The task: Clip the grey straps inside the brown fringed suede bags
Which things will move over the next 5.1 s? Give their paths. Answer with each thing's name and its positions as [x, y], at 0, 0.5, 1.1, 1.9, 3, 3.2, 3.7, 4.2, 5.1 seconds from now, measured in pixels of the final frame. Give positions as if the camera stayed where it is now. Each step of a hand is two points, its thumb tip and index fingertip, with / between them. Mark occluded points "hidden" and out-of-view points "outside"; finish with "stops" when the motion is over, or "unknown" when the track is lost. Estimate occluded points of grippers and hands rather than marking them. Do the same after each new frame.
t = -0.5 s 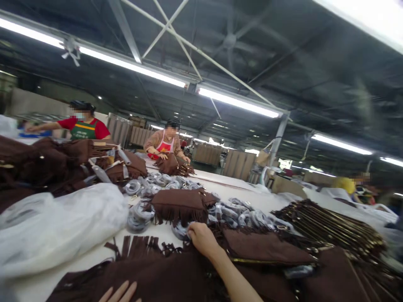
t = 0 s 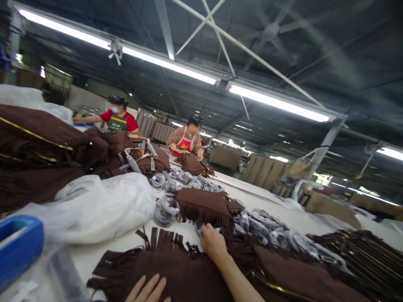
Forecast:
brown fringed suede bag: [165, 273] [165, 273] [165, 273] [165, 273] [165, 273] [165, 273] [165, 273] [165, 273] [179, 290]
coiled grey strap: [201, 229] [188, 232] [172, 241] [173, 237] stops
right hand: [205, 236]/[202, 235] [189, 244]/[185, 235] [182, 246]/[175, 251] outside [148, 286]/outside [197, 280]/[197, 298] unknown

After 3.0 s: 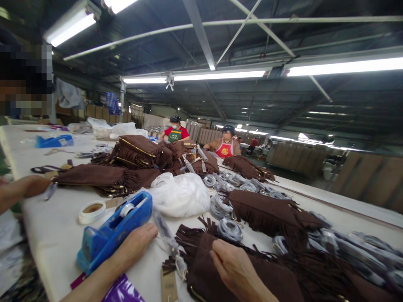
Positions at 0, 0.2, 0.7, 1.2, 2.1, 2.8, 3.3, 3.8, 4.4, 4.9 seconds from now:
brown fringed suede bag: [239, 273] [239, 273] [239, 273] [239, 273] [242, 275] [232, 274] [231, 276] [235, 276] [235, 275] [233, 273]
right hand: [214, 250]/[215, 262] [256, 261]/[257, 276] unknown

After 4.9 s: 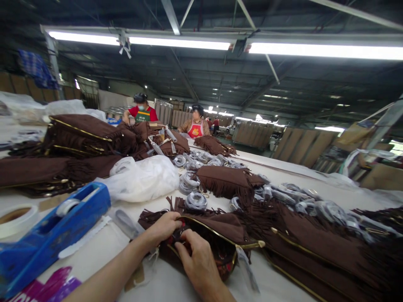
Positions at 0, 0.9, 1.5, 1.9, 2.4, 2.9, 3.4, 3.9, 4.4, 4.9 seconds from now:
brown fringed suede bag: [198, 237] [205, 238] [202, 241] [204, 235] [210, 234] [215, 233] [220, 240] stops
coiled grey strap: [196, 201] [196, 201] [196, 201] [196, 201] [197, 201] [176, 213] [167, 235] [175, 235] [179, 234] [182, 235]
left hand: [182, 227]/[184, 228] [189, 229]/[187, 230] [182, 232]/[180, 228] [186, 233]/[182, 230] [196, 193]/[193, 194] [179, 210]/[184, 200] [177, 229]/[182, 210] [186, 231]/[188, 222] [184, 226]/[188, 220] [186, 227]/[191, 224]
right hand: [183, 245]/[179, 245] [186, 247]/[183, 244] [184, 250]/[176, 249] [187, 256]/[181, 251] unknown

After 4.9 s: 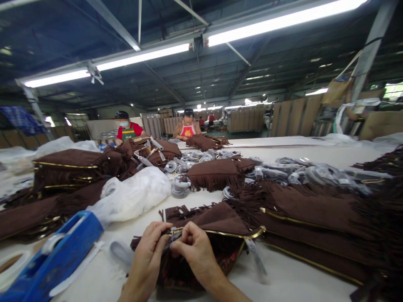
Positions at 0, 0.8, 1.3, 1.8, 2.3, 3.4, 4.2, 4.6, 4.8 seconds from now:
coiled grey strap: [167, 242] [163, 242] [166, 243] [156, 246] [160, 243] [164, 245] stops
left hand: [166, 233]/[173, 229] [171, 244]/[172, 251] [166, 242]/[171, 248] [180, 257]/[178, 269] [179, 250]/[177, 260] [176, 249]/[168, 254] [175, 251]/[167, 256] [176, 251]/[167, 257] [175, 249]/[164, 255]
right hand: [173, 248]/[184, 244] [173, 253]/[181, 250] [180, 242]/[185, 241] [187, 246]/[183, 240] [179, 238]/[177, 239] [173, 245]/[173, 251] [174, 248]/[173, 253] [177, 250]/[173, 262] [175, 250]/[171, 259]

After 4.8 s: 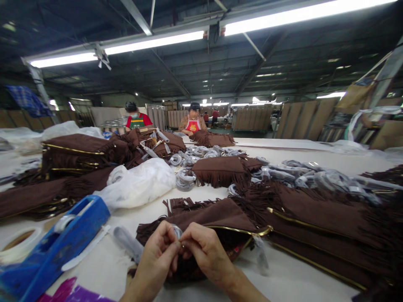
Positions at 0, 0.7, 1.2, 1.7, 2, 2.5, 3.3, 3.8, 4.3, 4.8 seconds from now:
brown fringed suede bag: [203, 235] [203, 235] [203, 235] [199, 242] [198, 236] [195, 237] [198, 227] [195, 229] [188, 231] [187, 239]
coiled grey strap: [175, 234] [173, 235] [164, 248] [163, 252] [159, 255] [162, 240] [196, 254] [196, 257] hidden hidden
left hand: [184, 239]/[173, 243] [183, 240]/[173, 245] [155, 245]/[168, 235] [121, 248]/[122, 258] [126, 247]/[132, 254] [127, 245]/[135, 253] [159, 250]/[176, 242] [157, 258]/[178, 245] [178, 273]/[203, 256] [248, 296]/[240, 272]
right hand: [184, 239]/[180, 248] [183, 241]/[182, 250] [190, 233]/[186, 241] [206, 235]/[205, 249] [175, 248]/[176, 256] [180, 259]/[173, 255] [215, 286]/[206, 272] [206, 262]/[201, 247] [254, 238]/[245, 239] [248, 255]/[250, 267]

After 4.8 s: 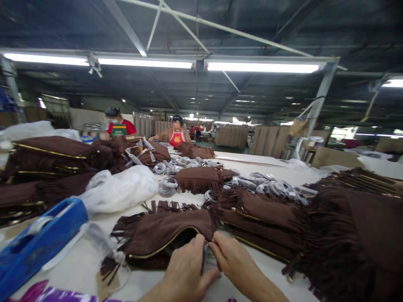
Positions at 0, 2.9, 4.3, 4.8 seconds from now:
brown fringed suede bag: [167, 237] [114, 148] stops
brown fringed suede bag: [263, 213] [208, 222] [196, 231] [197, 233]
left hand: [211, 270]/[207, 254] [162, 204]/[165, 206] [154, 247]/[152, 252] [120, 234]/[130, 234]
right hand: [215, 243]/[215, 252] [211, 240]/[209, 240] [204, 248]/[209, 259] unknown

